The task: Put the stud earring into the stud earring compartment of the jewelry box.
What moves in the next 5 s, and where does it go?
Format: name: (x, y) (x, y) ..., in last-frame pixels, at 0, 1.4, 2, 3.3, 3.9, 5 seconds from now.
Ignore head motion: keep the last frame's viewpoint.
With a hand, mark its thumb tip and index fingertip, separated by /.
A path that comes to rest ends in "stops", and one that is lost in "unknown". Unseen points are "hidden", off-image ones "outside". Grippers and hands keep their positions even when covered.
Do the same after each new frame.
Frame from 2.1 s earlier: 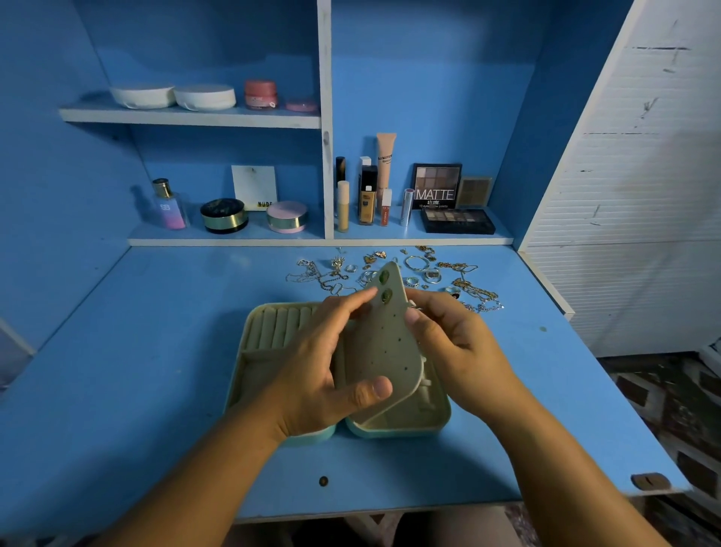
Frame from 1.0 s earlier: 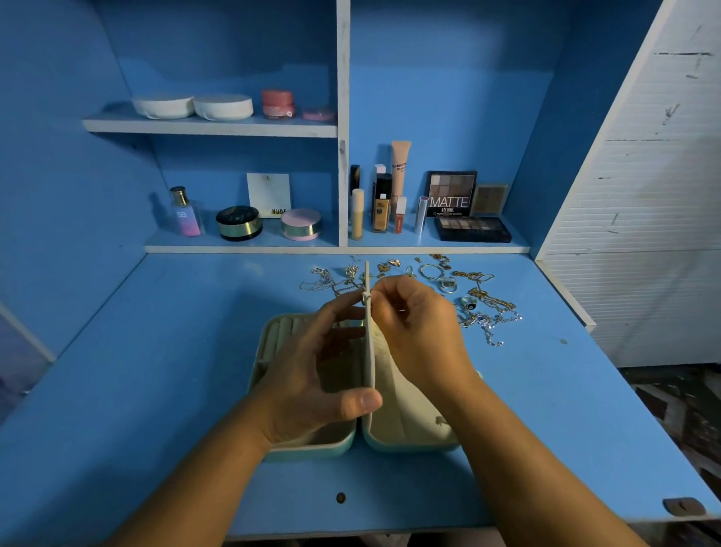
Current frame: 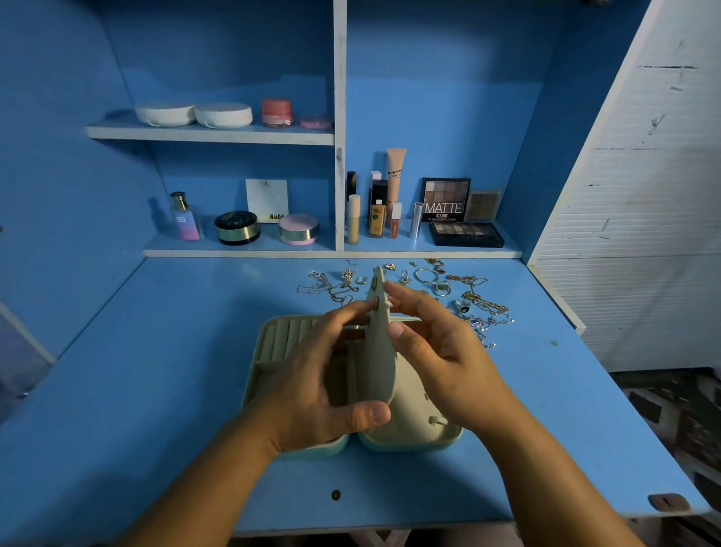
small silver stud earring: hidden hidden hidden (439, 301) (416, 345) (428, 368)
left hand: (393, 404)/(375, 302) (399, 411)/(384, 326) (396, 413)/(387, 336) (441, 296)/(440, 295) (415, 346)/(416, 344) (425, 358)/(435, 362)
right hand: (392, 325)/(380, 285) (447, 355)/(431, 314) (459, 359)/(460, 327) (458, 356)/(452, 334) (455, 357)/(453, 335) (456, 364)/(453, 363)

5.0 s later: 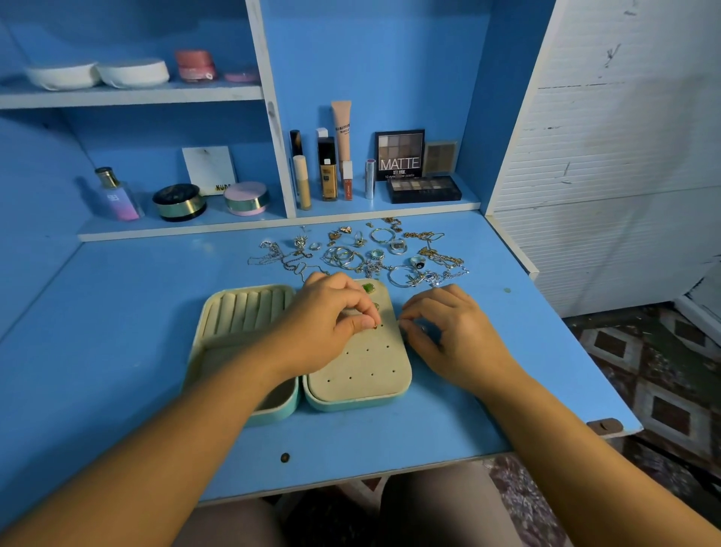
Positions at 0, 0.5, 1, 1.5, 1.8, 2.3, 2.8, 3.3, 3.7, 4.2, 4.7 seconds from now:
teal jewelry box with hinged earring panel: (304, 347) (304, 347) (309, 343) (313, 339) (303, 342) (296, 345) stops
small silver stud earring: (376, 326) (379, 324) (378, 317) (348, 284) hidden hidden hidden hidden hidden hidden hidden
tiny earring back: hidden hidden hidden hidden hidden hidden hidden (353, 281) (347, 313) (344, 310) (299, 290)
left hand: (374, 317)/(383, 320) (379, 316)/(383, 319) (387, 375)/(379, 310) (366, 363)/(351, 279) (322, 348)/(312, 274) (304, 345)/(298, 277) (291, 348)/(283, 271) stops
right hand: (405, 320)/(404, 319) (406, 316)/(402, 317) (406, 309)/(401, 310) (375, 278)/(364, 274) (396, 260)/(372, 244) (388, 271)/(383, 270) (373, 265)/(376, 265) (356, 277)/(353, 276) (359, 291)/(353, 291) (348, 302)/(349, 307) (309, 290)/(304, 290)

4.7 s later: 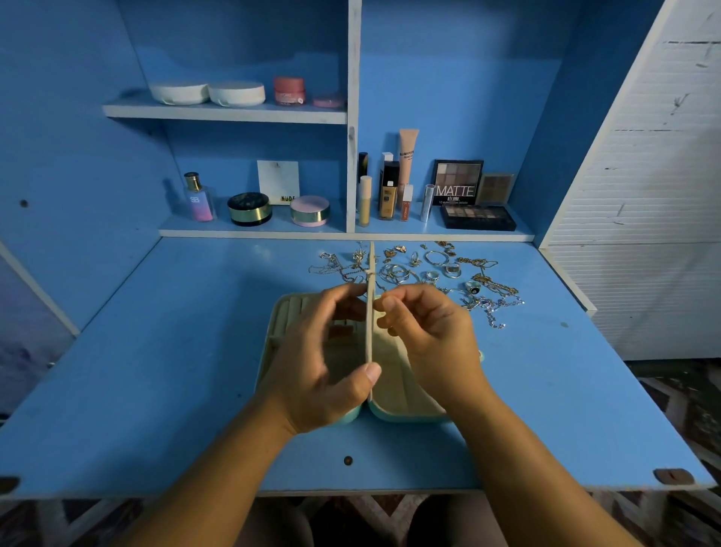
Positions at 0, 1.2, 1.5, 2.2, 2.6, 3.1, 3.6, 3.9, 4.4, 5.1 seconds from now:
small silver stud earring: hidden hidden hidden hidden hidden hidden hidden (437, 320) (439, 344) (439, 344)
left hand: (375, 354)/(365, 286) (375, 352)/(372, 286) (374, 351)/(373, 289) (376, 350)/(373, 287) (378, 354)/(374, 286) (386, 358)/(371, 279) (397, 365)/(381, 286) (404, 371)/(396, 311) (403, 375)/(400, 324) (401, 283)/(408, 273)
right hand: (385, 302)/(381, 302) (381, 295)/(379, 293) (381, 295)/(377, 293) (377, 291)/(374, 291) (381, 295)/(375, 291) (388, 298)/(380, 273) (397, 300)/(391, 282) (462, 344)/(447, 322) (472, 329)/(469, 313) (463, 331)/(457, 317)

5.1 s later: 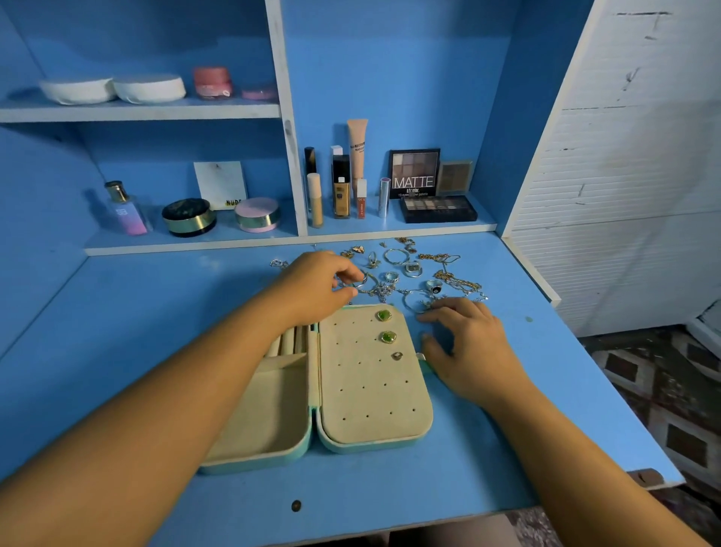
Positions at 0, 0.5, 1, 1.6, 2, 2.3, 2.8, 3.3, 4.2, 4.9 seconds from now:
left hand: (356, 289)/(363, 277) (367, 284)/(376, 273) (364, 282)/(363, 278) (340, 259)/(349, 251) (347, 258)/(349, 255) (343, 242)/(344, 245) (346, 249)/(345, 249) (352, 258)/(346, 260) (358, 282)/(354, 281) (378, 280)/(375, 280)

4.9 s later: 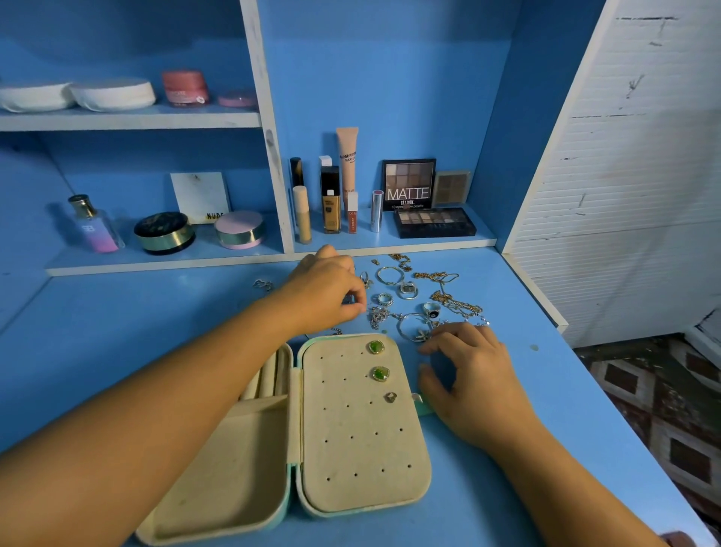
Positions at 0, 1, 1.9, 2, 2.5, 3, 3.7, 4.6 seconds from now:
ornate gold stud earring: (349, 267) (349, 267) (349, 267) (349, 267) (349, 267) (349, 267) (352, 269) (322, 307)
left hand: (370, 304)/(367, 303) (367, 313)/(371, 307) (334, 332)/(336, 320) (330, 337)/(331, 321) (345, 326)/(346, 300) (345, 306)/(341, 301) (351, 260)/(352, 262) (316, 304)/(322, 303)

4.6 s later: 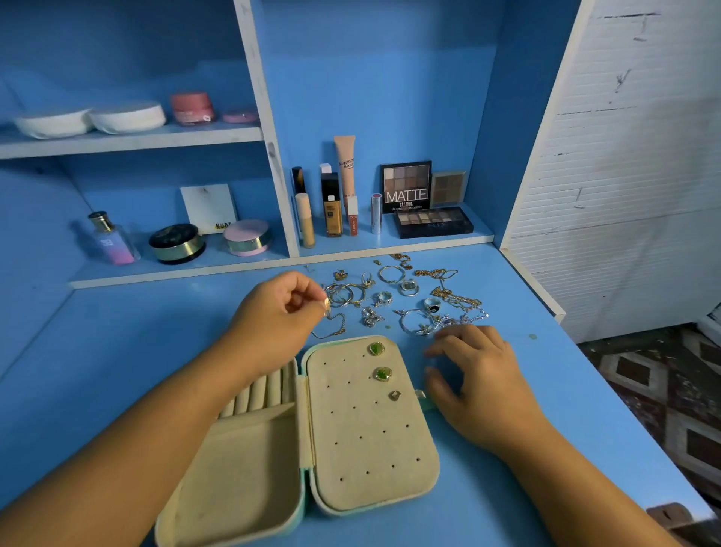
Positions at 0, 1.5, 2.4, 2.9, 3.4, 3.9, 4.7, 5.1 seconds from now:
ornate gold stud earring: (327, 305) (359, 397) (364, 406) (362, 351) (359, 350) (357, 352) (357, 354) (363, 352)
left hand: (320, 302)/(326, 301) (361, 389)/(371, 373) (359, 411)/(351, 415) (364, 337)/(356, 336) (357, 332)/(355, 328) (338, 338)/(353, 322) (364, 350)/(359, 330) (360, 353)/(362, 349)
right hand: (430, 370)/(426, 359) (422, 391)/(421, 389) (424, 383)/(422, 379) stops

